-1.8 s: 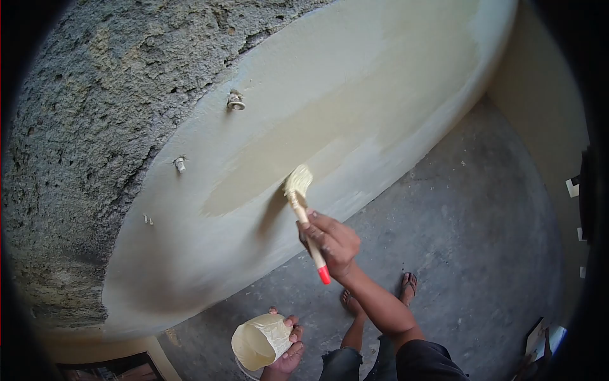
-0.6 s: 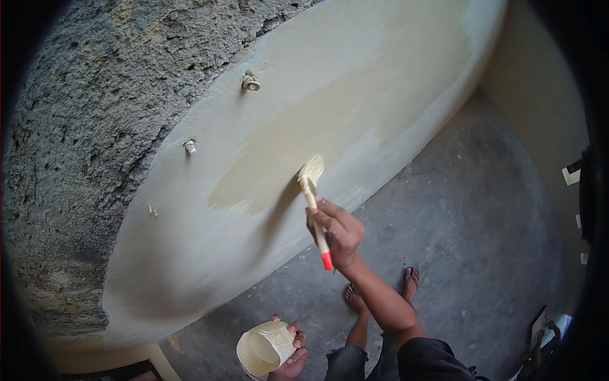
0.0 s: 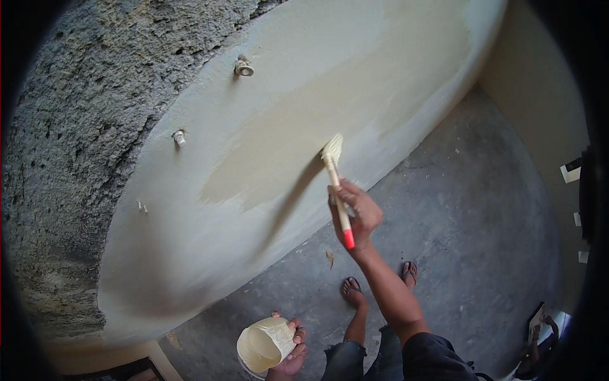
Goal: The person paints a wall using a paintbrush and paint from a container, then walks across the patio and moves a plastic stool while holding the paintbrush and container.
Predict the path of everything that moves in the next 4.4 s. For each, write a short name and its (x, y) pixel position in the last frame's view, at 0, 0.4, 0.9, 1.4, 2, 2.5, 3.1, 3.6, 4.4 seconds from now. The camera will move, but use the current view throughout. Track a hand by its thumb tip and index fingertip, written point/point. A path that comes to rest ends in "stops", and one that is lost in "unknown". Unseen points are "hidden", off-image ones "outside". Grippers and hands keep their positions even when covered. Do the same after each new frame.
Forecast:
wooden paintbrush with red tip: (336, 184) (393, 150) (326, 204) (297, 222) (312, 196) (399, 137) (424, 114) (406, 111) (503, 50)
small cream plastic paint container: (265, 344) (265, 341) (273, 336) (277, 339) (257, 340) (255, 339) (255, 340) (252, 344) outside
left hand: (267, 330)/(276, 316) (266, 326)/(274, 311) (276, 320)/(284, 307) (278, 324)/(288, 308) (256, 327)/(264, 313) (255, 328)/(263, 313) (256, 326)/(263, 313) (250, 330)/(265, 312) outside/(304, 357)
right hand: (335, 193)/(339, 190) (393, 153)/(400, 153) (331, 215)/(333, 208) (297, 233)/(301, 231) (308, 206)/(313, 201) (394, 138)/(403, 141) (422, 116)/(434, 119) (401, 114)/(413, 111) (501, 54)/(505, 52)

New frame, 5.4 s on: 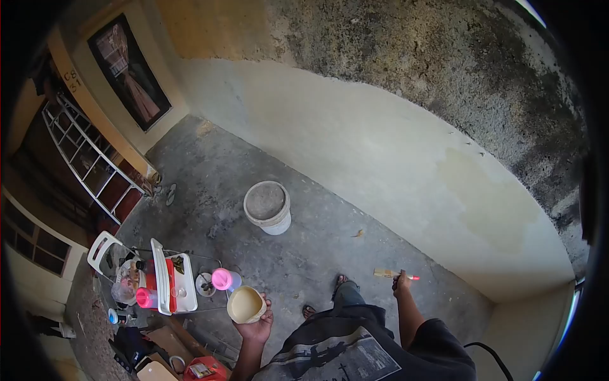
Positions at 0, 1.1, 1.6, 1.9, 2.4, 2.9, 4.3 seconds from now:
wooden paintbrush with red tip: (395, 275) (347, 237) (283, 165) (258, 148) (234, 139) (227, 111) (174, 149)
small cream plastic paint container: (246, 306) (179, 205) (172, 164) (161, 155) (150, 151) (136, 140) (125, 155)
large white bucket with blue print: (268, 208) (268, 208) (268, 208) (268, 208) (268, 208) (268, 208) (167, 166)
left hand: (231, 305)/(253, 292) (170, 208)/(185, 197) (165, 167)/(177, 158) (154, 159)/(164, 150) (145, 153)/(154, 145) (131, 144)/(136, 137) (125, 156)/(128, 154)
right hand: (402, 269)/(398, 275) (346, 229)/(343, 235) (280, 158)/(281, 166) (254, 140)/(257, 148) (229, 134)/(233, 141) (223, 107)/(227, 111) (167, 155)/(174, 150)

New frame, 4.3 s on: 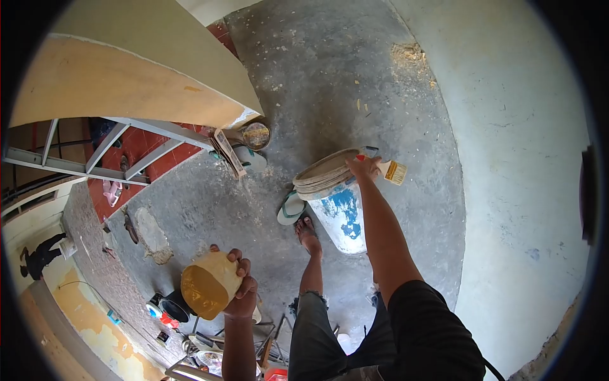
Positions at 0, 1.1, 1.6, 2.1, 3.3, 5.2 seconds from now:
wooden paintbrush with red tip: (383, 168) (460, 261) (527, 353) hidden hidden hidden
small cream plastic paint container: (211, 284) (518, 267) hidden hidden hidden hidden
large white bucket with blue print: (338, 200) (417, 209) stops
left hand: (203, 272)/(214, 248) (522, 255)/(525, 222) unknown
right hand: (347, 161)/(378, 161) (450, 253)/(458, 256) (520, 354)/(524, 351) unknown

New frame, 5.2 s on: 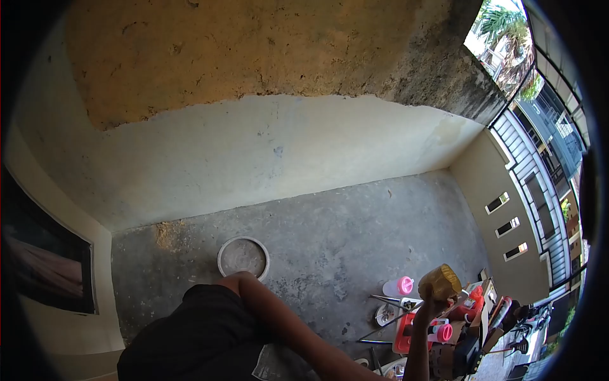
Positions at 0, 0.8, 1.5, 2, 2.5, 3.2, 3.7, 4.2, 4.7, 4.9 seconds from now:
wooden paintbrush with red tip: hidden (414, 304) (389, 284) (381, 286) (379, 290) outside hidden hidden hidden hidden
small cream plastic paint container: (440, 285) (406, 282) (375, 264) (369, 264) (368, 269) outside outside hidden hidden hidden
left hand: outside outside outside outside outside outside/(299, 378) (296, 366)/(291, 362) outside outside outside
right hand: (430, 285)/(446, 284) (394, 278)/(416, 294) (357, 262)/(385, 272) (351, 261)/(379, 275) (349, 265)/(376, 283) (368, 379)/outside outside unknown

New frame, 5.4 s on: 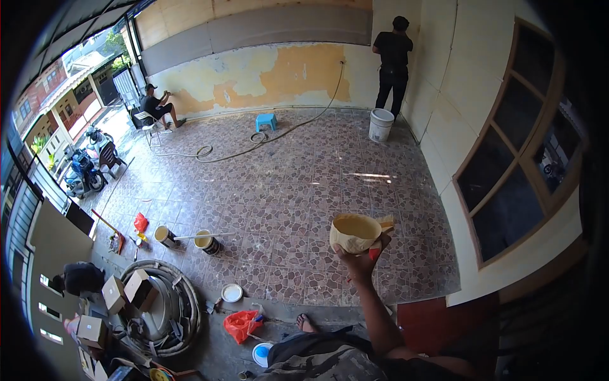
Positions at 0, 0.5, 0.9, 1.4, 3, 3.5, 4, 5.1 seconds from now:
wooden paintbrush with red tip: (383, 232) (329, 118) (308, 88) (297, 70) (301, 93) (286, 92) (257, 92) (204, 340)
small cream plastic paint container: (356, 233) (315, 121) (300, 89) (291, 72) (295, 94) (285, 93) (266, 93) (228, 339)
small blue plastic stool: (265, 122) (265, 122) (265, 122) (265, 122) (262, 115) hidden hidden (379, 252)
left hand: (271, 358)/(272, 356) (239, 209)/(240, 210) (240, 192)/(239, 195) (247, 97)/(247, 98) (265, 111)/(261, 111) unknown
right hand: (337, 247)/(371, 233) (304, 128)/(323, 119) (292, 93)/(306, 88) (284, 73)/(294, 72) (288, 95)/(294, 95) unknown

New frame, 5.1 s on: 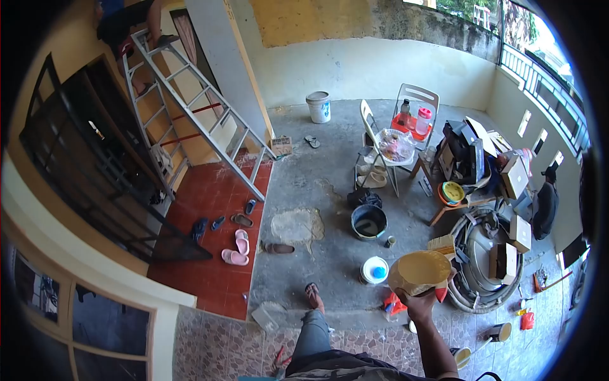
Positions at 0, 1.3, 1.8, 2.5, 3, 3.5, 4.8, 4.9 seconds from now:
wooden paintbrush with red tip: (442, 258) (355, 54) (361, 48) (365, 39) (362, 35) (361, 35) (383, 36) (385, 36)
small cream plastic paint container: (420, 273) (348, 58) (355, 51) (362, 39) (360, 35) (359, 34) (380, 36) (383, 36)
small blue plastic stool: (255, 378) hidden (298, 81) (313, 67) (322, 60) hidden (351, 53) (359, 55)
left hand: (264, 362)/(249, 349) (289, 134)/(283, 134) (298, 88)/(292, 88) (316, 90)/(314, 90) (322, 65)/(318, 68) (329, 67)/(325, 71) (352, 66)/(350, 65) (359, 68)/(358, 68)
right hand: (393, 291)/(413, 267) (339, 60)/(349, 60) (348, 52)/(357, 52) (357, 41)/(365, 39) (356, 36)/(363, 35) (355, 36)/(361, 34) (376, 37)/(382, 36) (378, 37)/(385, 37)

